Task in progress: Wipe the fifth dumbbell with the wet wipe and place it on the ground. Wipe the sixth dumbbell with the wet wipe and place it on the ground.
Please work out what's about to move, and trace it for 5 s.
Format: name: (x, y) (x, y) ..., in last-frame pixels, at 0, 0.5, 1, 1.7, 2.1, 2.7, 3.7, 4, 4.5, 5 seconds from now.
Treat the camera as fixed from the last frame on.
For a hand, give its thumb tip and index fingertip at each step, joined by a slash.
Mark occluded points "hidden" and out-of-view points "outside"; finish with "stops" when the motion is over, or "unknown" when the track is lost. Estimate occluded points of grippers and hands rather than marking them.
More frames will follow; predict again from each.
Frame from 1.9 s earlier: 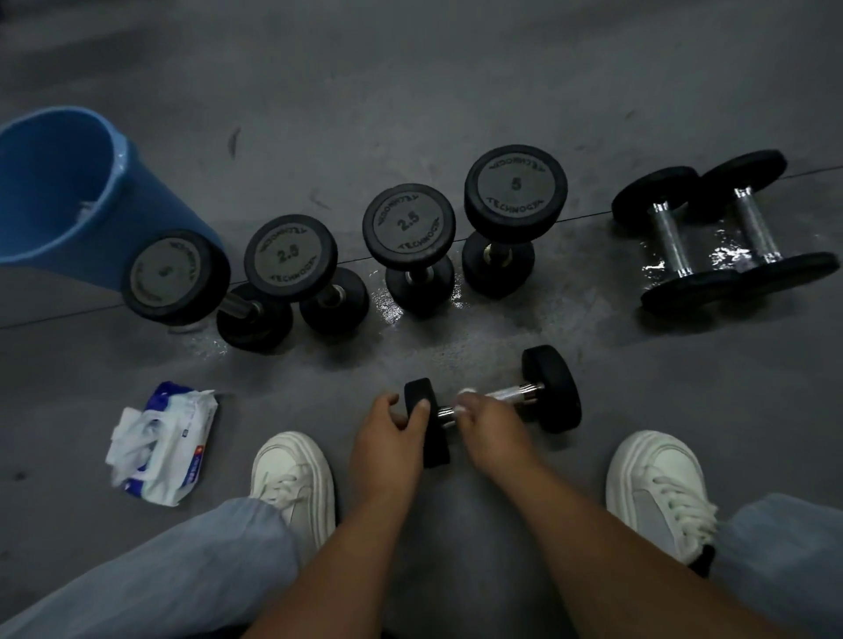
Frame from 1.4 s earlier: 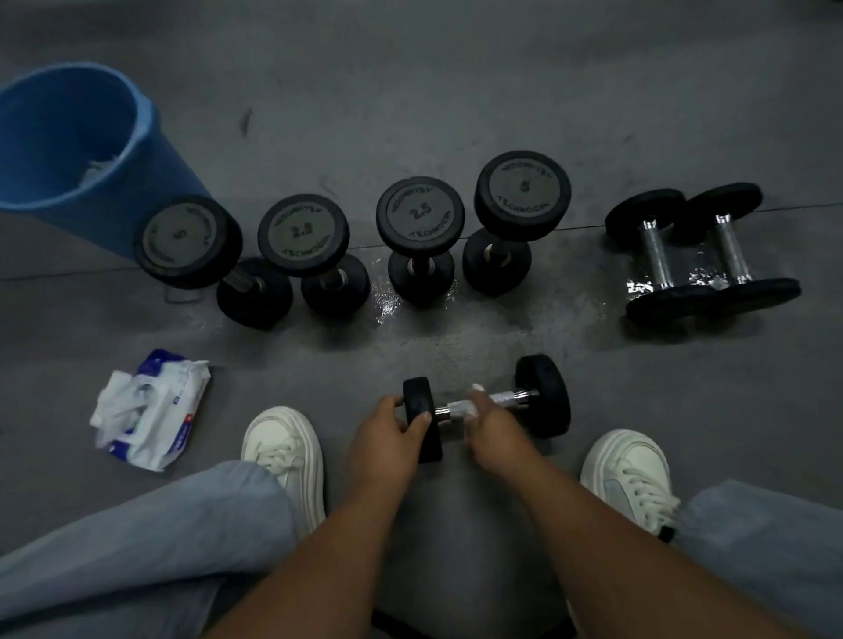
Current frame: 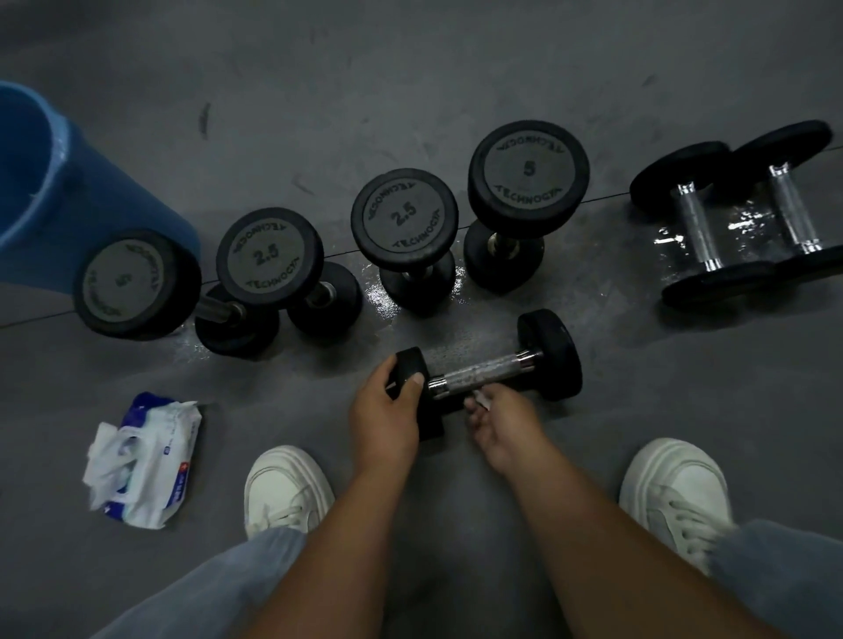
black 5 kg dumbbell: (485, 373) (484, 372) (485, 372) (479, 362) (517, 360) (644, 392) (633, 195) (646, 200) stops
small black dumbbell with chrome handle: (697, 228) (697, 228) (697, 228) (697, 228) (697, 228) (697, 228) (703, 232) (702, 242) (646, 341) (489, 395)
white wet wipe: (481, 399) (476, 395) (449, 409) (502, 355) (623, 289) (777, 376) (706, 209) (703, 218) (641, 326) (456, 432)
left hand: (416, 377)/(399, 354) (416, 374)/(398, 353) (415, 374)/(394, 353) (420, 332)/(441, 372) (495, 335)/(449, 336) (743, 469)/(733, 320) (739, 230)/(770, 148) (783, 313)/(695, 300) (677, 424)/(592, 387) (448, 458)/(414, 364)
right hand: (480, 395)/(475, 390) (474, 400)/(471, 395) (450, 409)/(445, 404) (506, 352)/(502, 351) (623, 294)/(636, 294) (774, 400)/(806, 381) (691, 212)/(709, 210) (684, 220)/(710, 214) (625, 312)/(632, 319) (447, 422)/(470, 448)

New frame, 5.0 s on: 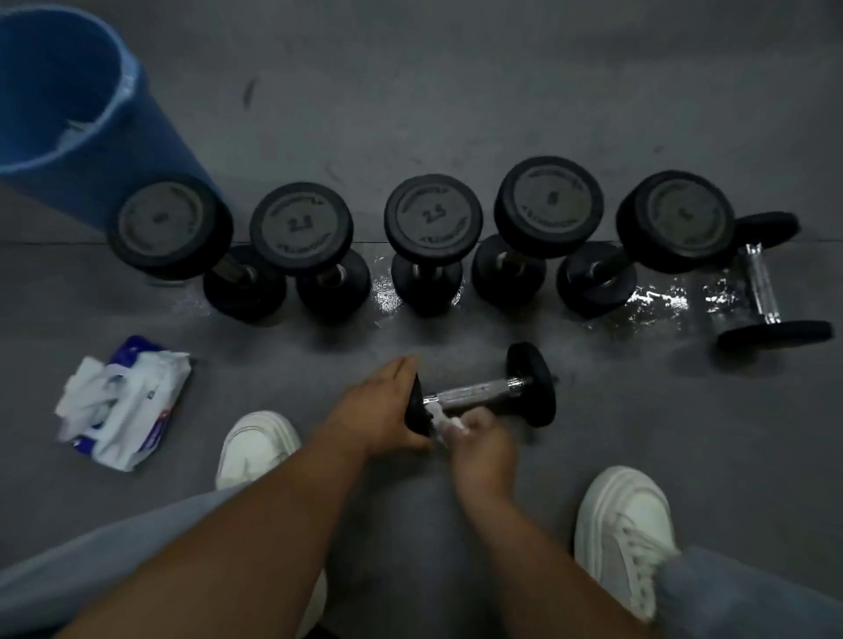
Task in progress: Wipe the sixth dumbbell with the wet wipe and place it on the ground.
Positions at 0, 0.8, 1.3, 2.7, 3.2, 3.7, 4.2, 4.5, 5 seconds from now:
small black dumbbell with chrome handle: (477, 394) (484, 386) (483, 385) (476, 385) (479, 384) (476, 383) (477, 371) stops
white wet wipe: (443, 420) (427, 359) (431, 396) (429, 403) (426, 383) (440, 412) (427, 371) (431, 392) (431, 368)
left hand: (430, 444)/(413, 353) (430, 442)/(413, 350) (432, 436)/(412, 351) (426, 427)/(411, 349) (434, 437)/(413, 350) (429, 429)/(410, 337) (423, 413)/(410, 343) stops
right hand: (436, 410)/(453, 437) (433, 357)/(429, 358) (431, 385)/(426, 392) (433, 416)/(424, 426) (428, 375)/(422, 381) (443, 412)/(433, 416) (434, 376)/(425, 367) (432, 390)/(428, 408) (431, 368)/(431, 381)

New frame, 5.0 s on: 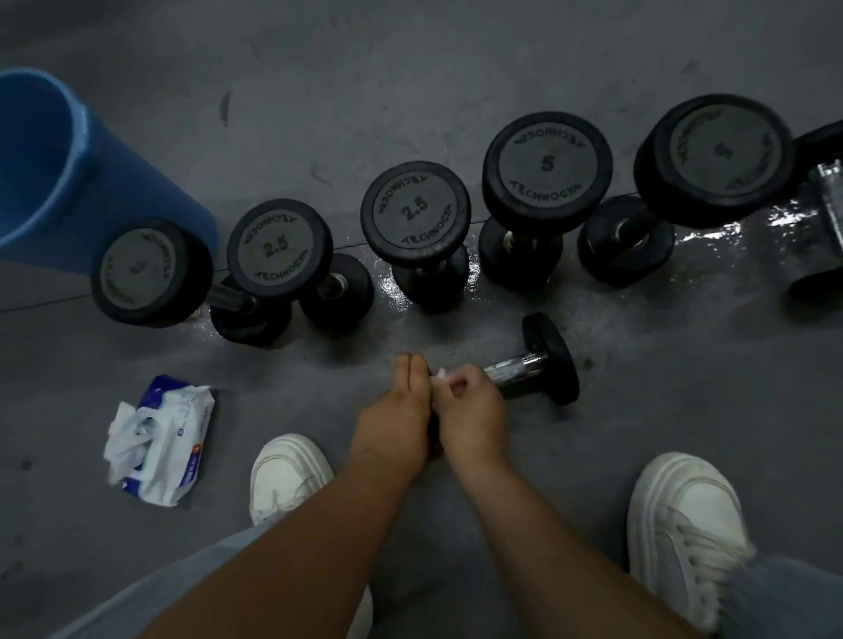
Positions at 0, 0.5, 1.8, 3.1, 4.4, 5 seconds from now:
white wet wipe: (440, 377) (445, 398) (442, 409) (433, 370) (442, 403) (440, 390)
right hand: (441, 377)/(442, 391) (443, 407)/(436, 408) (438, 393)/(436, 391) (434, 376)/(429, 381) (449, 403)/(443, 408) (441, 388)/(442, 389)

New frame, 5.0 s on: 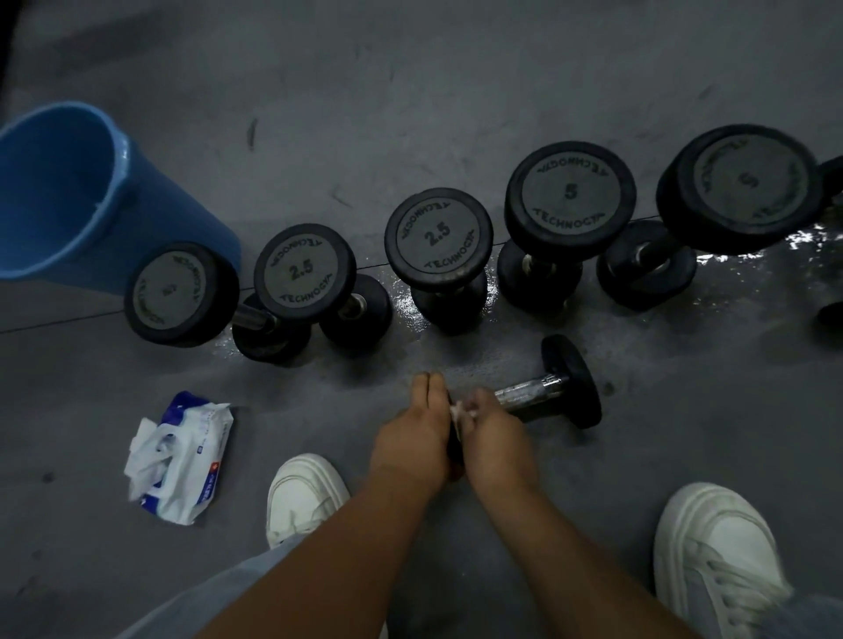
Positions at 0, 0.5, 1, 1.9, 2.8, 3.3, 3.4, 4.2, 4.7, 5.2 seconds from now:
white wet wipe: (460, 412) (463, 400) (464, 394) (458, 400) (466, 411) (470, 470) (467, 432) (539, 381) (537, 378) (522, 380)
right hand: (462, 410)/(462, 412) (466, 399)/(462, 388) (462, 420)/(449, 409) (464, 392)/(466, 404) (465, 392)/(475, 404) (472, 423)/(471, 424) (477, 403)/(479, 405) (508, 418)/(545, 373) (524, 405)/(545, 367) (533, 376)/(536, 367)

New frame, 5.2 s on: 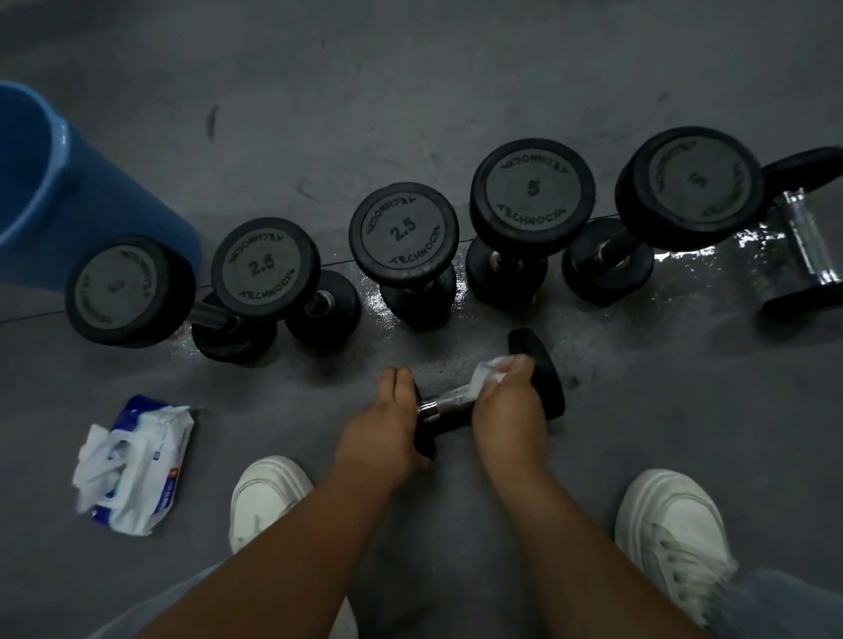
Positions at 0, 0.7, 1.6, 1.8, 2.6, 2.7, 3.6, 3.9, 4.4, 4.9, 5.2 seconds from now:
white wet wipe: (489, 375) (497, 388) (501, 359) (515, 420) (505, 380) (507, 386) (503, 399) (481, 384) (491, 376) (489, 388) (478, 391)
right hand: (500, 372)/(502, 363) (469, 436)/(496, 383) (483, 400)/(502, 358) (487, 418)/(490, 405) (497, 399)/(498, 381) (497, 400)/(500, 388) (491, 393)/(490, 380) (498, 381)/(495, 366) (481, 415)/(520, 358) (497, 398)/(502, 374) (494, 411)/(492, 382)

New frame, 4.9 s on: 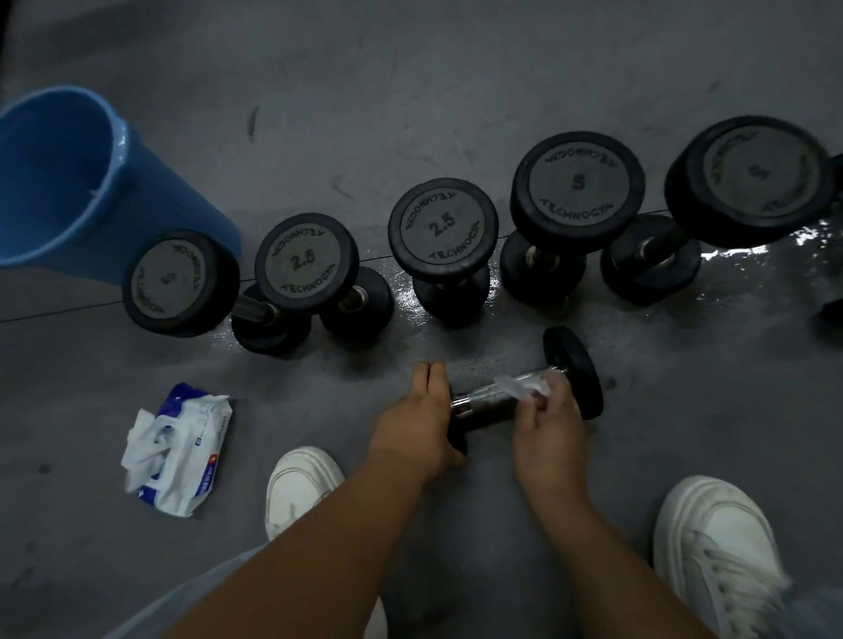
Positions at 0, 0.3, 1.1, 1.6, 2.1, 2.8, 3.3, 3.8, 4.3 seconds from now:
white wet wipe: (523, 386) (511, 388) (554, 397) (554, 362) (554, 388) (546, 365) (523, 385) (543, 380) (533, 355)
right hand: (532, 396)/(537, 372) (528, 409)/(526, 379) (548, 397)/(552, 398) (548, 364)/(548, 359) (544, 390)/(541, 387) (530, 412)/(551, 369) (530, 394)/(534, 384) (539, 415)/(556, 376) (525, 397)/(538, 352)

